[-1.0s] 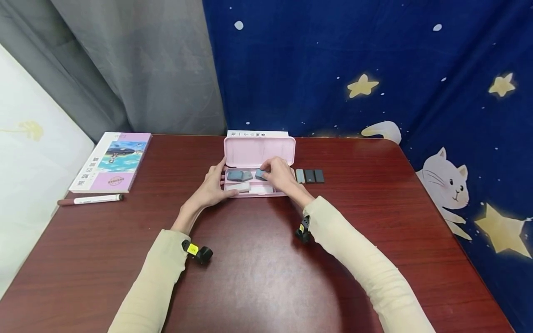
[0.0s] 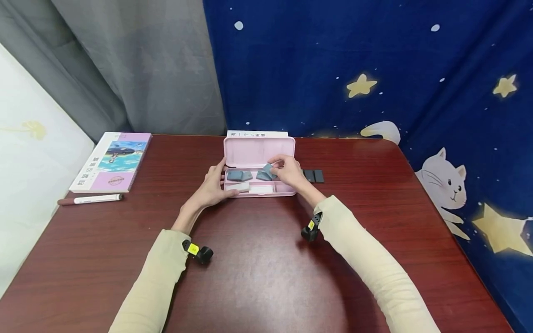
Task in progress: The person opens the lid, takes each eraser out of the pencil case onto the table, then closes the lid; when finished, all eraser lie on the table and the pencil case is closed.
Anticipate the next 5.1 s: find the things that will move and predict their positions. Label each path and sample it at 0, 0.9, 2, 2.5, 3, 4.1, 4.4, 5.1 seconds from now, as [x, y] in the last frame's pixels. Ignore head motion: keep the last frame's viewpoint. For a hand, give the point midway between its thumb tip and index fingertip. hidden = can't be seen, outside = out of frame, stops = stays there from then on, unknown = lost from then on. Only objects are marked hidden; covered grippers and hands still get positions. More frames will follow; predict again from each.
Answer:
blue eraser: [270, 170] [283, 174] [316, 174] [330, 172] stops
right hand: [266, 166] [278, 169] [314, 169] [328, 168] [328, 170] stops

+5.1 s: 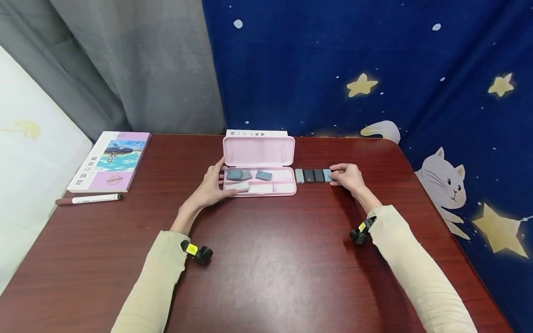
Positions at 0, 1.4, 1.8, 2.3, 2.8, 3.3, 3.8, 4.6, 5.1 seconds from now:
blue eraser: [264, 176] [264, 176] [263, 175] [259, 175] [259, 177] [266, 174] [272, 169] [278, 175] [283, 175]
right hand: [326, 171] [268, 168] [259, 171] [256, 175] [255, 175] [259, 171] [266, 166] [274, 171] [280, 171]

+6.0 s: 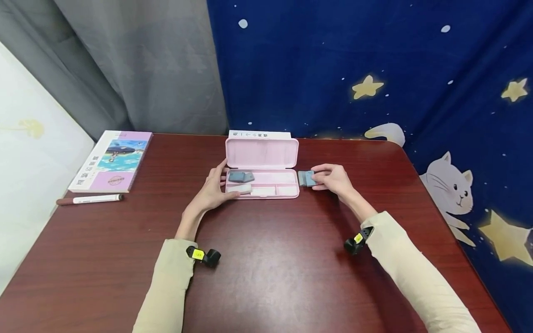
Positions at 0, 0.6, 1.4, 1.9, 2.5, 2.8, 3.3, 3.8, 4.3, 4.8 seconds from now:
blue eraser: [311, 179] [333, 179] [341, 177] stops
right hand: [307, 173] [331, 175] [339, 174] [339, 173] [338, 174] [339, 174] [339, 174] [338, 172] [302, 173] [264, 179]

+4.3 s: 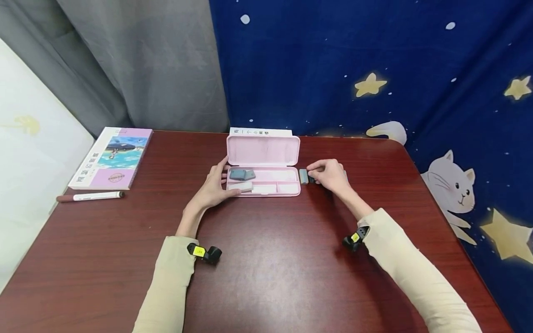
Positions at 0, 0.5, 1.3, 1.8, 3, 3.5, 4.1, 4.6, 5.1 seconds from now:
white eraser: [242, 186] [242, 186] [242, 186] [247, 185] [257, 187] [263, 184] [275, 181] [286, 187] [295, 192]
right hand: [304, 171] [265, 177] [245, 185] [251, 184] [256, 183] [258, 178] [271, 178] [281, 182] [291, 188]

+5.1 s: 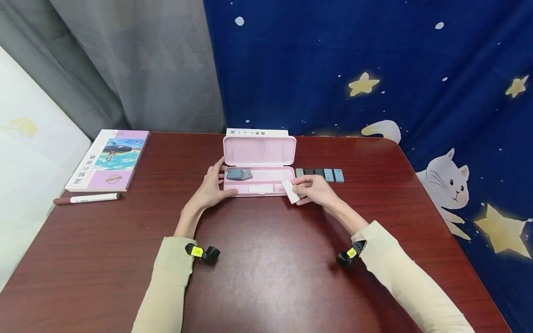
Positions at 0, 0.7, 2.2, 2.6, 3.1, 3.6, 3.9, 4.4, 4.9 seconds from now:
white eraser: [291, 191] [307, 189] [303, 191] stops
right hand: [287, 187] [303, 191] [303, 191] [304, 187] [283, 179] [255, 181] [254, 185] stops

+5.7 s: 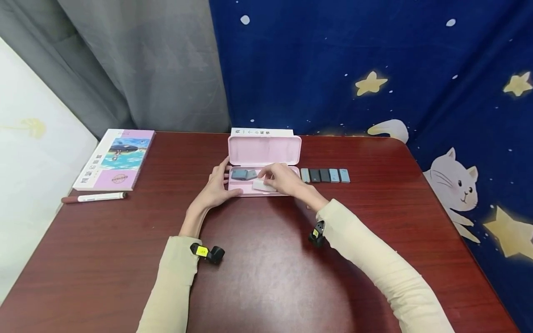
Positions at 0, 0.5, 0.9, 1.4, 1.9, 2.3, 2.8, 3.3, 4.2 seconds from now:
white eraser: [264, 186] [268, 180] [276, 178] [292, 184] [314, 190] [323, 195] stops
right hand: [257, 180] [265, 174] [271, 169] [288, 175] [311, 183] [321, 188] stops

